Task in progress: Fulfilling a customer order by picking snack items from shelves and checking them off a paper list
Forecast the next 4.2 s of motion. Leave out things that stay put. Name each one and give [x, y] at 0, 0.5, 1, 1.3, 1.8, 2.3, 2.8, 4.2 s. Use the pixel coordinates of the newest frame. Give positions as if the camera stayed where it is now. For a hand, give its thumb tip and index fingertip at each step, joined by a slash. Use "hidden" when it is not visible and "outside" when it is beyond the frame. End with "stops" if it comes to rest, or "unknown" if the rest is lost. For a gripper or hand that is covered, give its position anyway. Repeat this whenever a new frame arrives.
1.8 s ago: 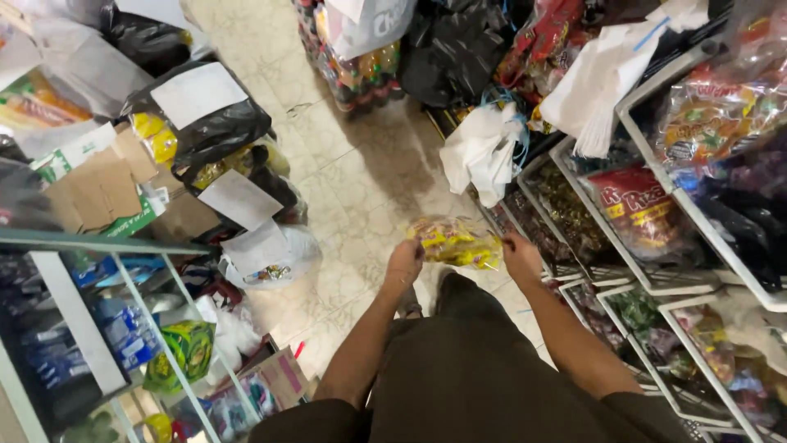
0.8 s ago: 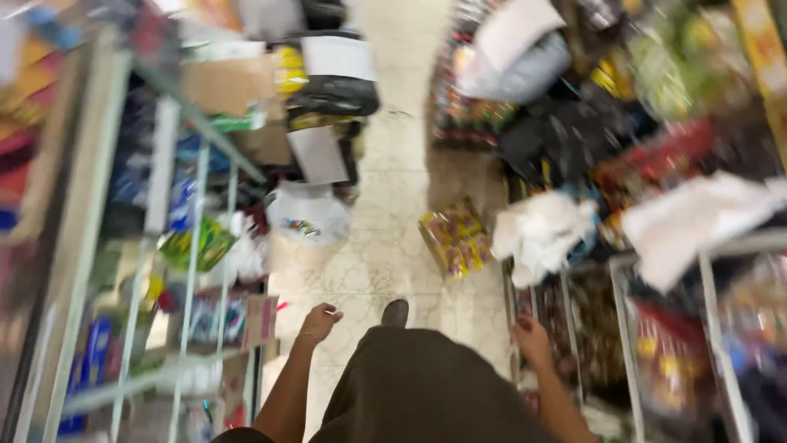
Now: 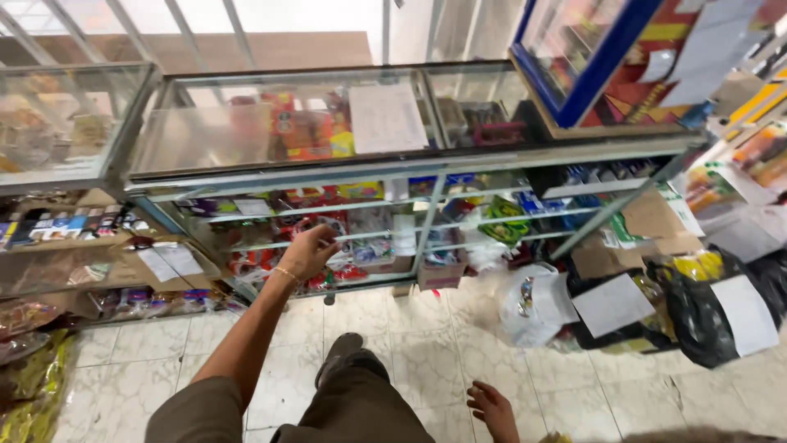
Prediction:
white paper order list: [386, 117] [386, 117] [386, 117] [393, 119] [398, 90] [343, 103] [341, 102] [336, 80]
left hand: [340, 243]/[337, 237] [330, 162]/[327, 151] [304, 91]/[317, 85] [312, 109]/[325, 100] [311, 84]/[323, 87] [323, 103]/[324, 100] [319, 99]/[321, 99] [314, 92]/[315, 94]
right hand: [476, 384]/[472, 383] [425, 201]/[424, 195] [408, 121]/[423, 116] [420, 127]/[429, 116] [416, 126]/[418, 122] [374, 116]/[379, 114] [373, 117]/[379, 113] [367, 113]/[390, 109]

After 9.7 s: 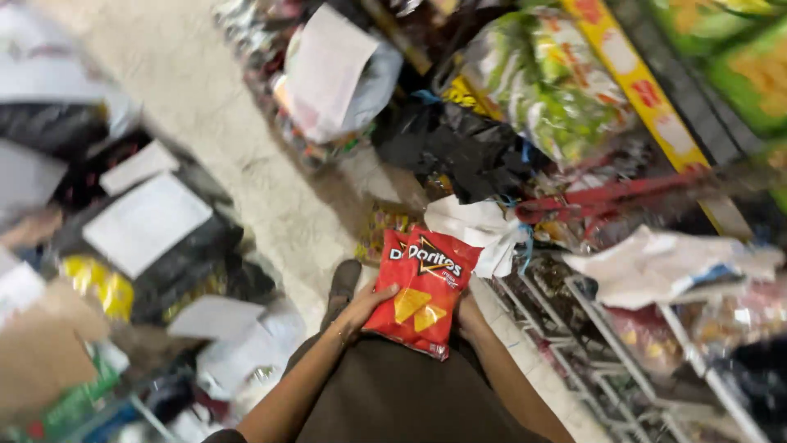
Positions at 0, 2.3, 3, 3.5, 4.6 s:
red Doritos bag: [424, 293] [351, 303] stops
left hand: [414, 286]/[404, 271] outside outside outside outside
right hand: [468, 272]/[454, 273] outside/[354, 439] outside outside outside

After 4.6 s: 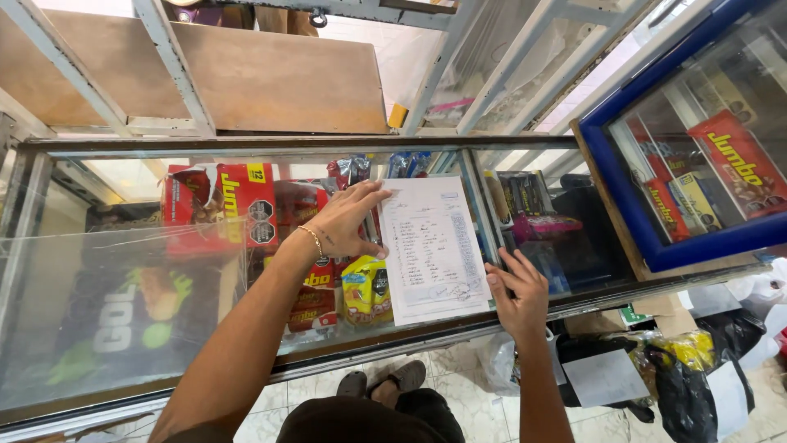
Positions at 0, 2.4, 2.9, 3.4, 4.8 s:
pen on a green string: hidden hidden hidden [658, 350] [501, 204]
left hand: [387, 262]/[390, 194] [399, 267]/[399, 200] [400, 264]/[401, 199] [375, 166]/[367, 188] [396, 204]/[367, 179]

